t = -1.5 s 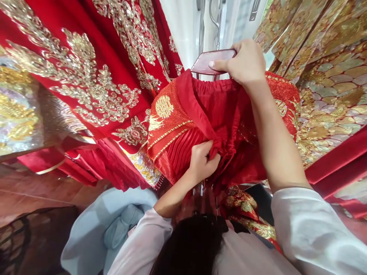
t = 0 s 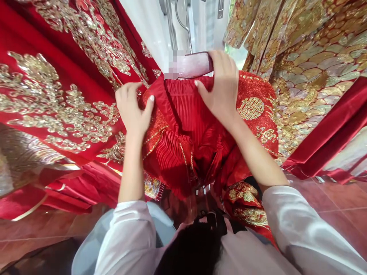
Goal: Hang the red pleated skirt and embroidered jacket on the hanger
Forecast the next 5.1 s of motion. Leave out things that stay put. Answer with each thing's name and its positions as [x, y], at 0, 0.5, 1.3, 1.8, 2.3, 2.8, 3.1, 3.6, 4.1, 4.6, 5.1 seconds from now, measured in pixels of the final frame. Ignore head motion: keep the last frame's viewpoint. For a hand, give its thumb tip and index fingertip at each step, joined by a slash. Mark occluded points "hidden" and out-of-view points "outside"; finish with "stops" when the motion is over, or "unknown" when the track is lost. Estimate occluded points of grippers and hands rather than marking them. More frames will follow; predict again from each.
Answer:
red pleated skirt: [204, 137] [203, 135] [203, 130] [205, 133] [204, 130] [203, 131] [203, 131] [203, 133] [203, 135] stops
left hand: [156, 99]/[149, 100] [198, 173]/[199, 172] [203, 176]/[205, 176] [204, 181]/[205, 180] [204, 180]/[204, 179] [202, 178]/[203, 176] [203, 172]/[206, 173] [200, 162]/[197, 158] [205, 163]/[206, 163] [203, 168]/[205, 164] [197, 167]/[200, 161]
right hand: [200, 86]/[205, 70] [197, 156]/[198, 155] [203, 172]/[201, 177] [202, 173]/[203, 177] unknown

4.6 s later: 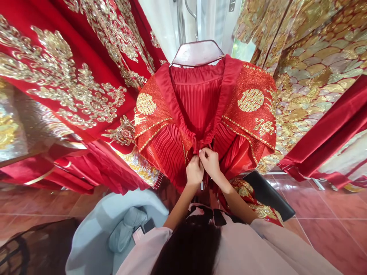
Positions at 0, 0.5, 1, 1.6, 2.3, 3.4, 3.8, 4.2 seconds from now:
left hand: [200, 159]/[203, 156] [194, 156]/[198, 151] [198, 157]/[201, 161] [193, 155]/[195, 153] [197, 149]/[188, 153] [187, 151]/[192, 150] [194, 143]/[190, 151] [144, 126]/[145, 134]
right hand: [199, 150]/[200, 157] [205, 162]/[203, 166] [201, 149]/[202, 155] [197, 154]/[197, 157] [198, 158]/[197, 160] [200, 155]/[199, 159] [211, 145]/[211, 136] [234, 123]/[235, 122]

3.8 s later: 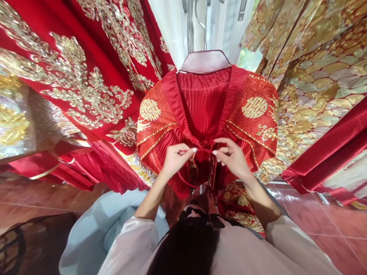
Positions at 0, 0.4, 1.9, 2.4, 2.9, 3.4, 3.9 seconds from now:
left hand: [197, 149]/[192, 156] [149, 128]/[149, 136] [177, 108]/[175, 111] [193, 93]/[193, 95] [197, 105]/[197, 108] [186, 103]/[185, 107] [186, 100]/[182, 107]
right hand: [214, 151]/[214, 142] [239, 130]/[240, 130] [223, 118]/[221, 120] [202, 92]/[196, 94] [200, 100]/[198, 104] [213, 95]/[212, 96] [218, 99]/[222, 101]

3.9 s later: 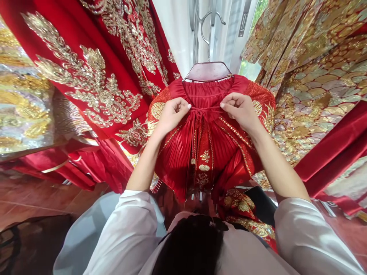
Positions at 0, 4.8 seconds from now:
red pleated skirt: [208, 137] [215, 126]
red and gold embroidered jacket: [244, 212] [147, 169]
right hand: [219, 105]/[222, 106] [180, 171]/[173, 168]

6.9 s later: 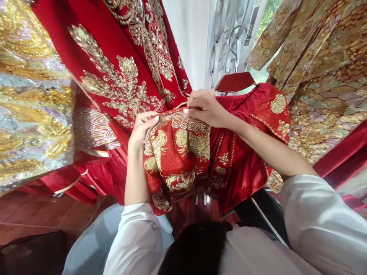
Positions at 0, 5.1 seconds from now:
red and gold embroidered jacket: [178, 153] [201, 129]
left hand: [163, 118]/[162, 119] [272, 67]/[266, 64]
right hand: [185, 109]/[192, 115] [321, 92]/[317, 106]

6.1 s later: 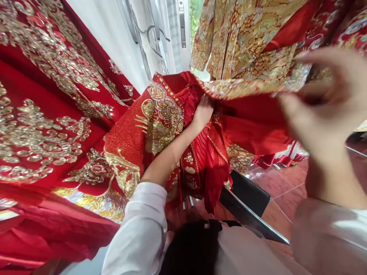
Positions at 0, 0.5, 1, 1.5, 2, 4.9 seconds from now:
red and gold embroidered jacket: [172, 126] [172, 143] [177, 137] [182, 140] [181, 143] [178, 130]
right hand: [275, 95]/[280, 64] [210, 133]/[205, 115] [191, 68]/[195, 78] [206, 92]/[208, 99] [197, 79]/[201, 92] [206, 193]/[207, 187]

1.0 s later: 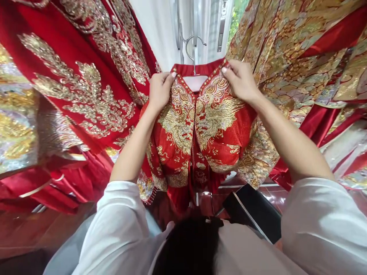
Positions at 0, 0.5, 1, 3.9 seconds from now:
left hand: [171, 73]/[164, 87] [174, 91]/[166, 101] [164, 94]/[158, 107] [181, 188]/[175, 191]
right hand: [218, 70]/[221, 80] [228, 93]/[230, 99] [223, 81]/[225, 93] [211, 191]/[214, 187]

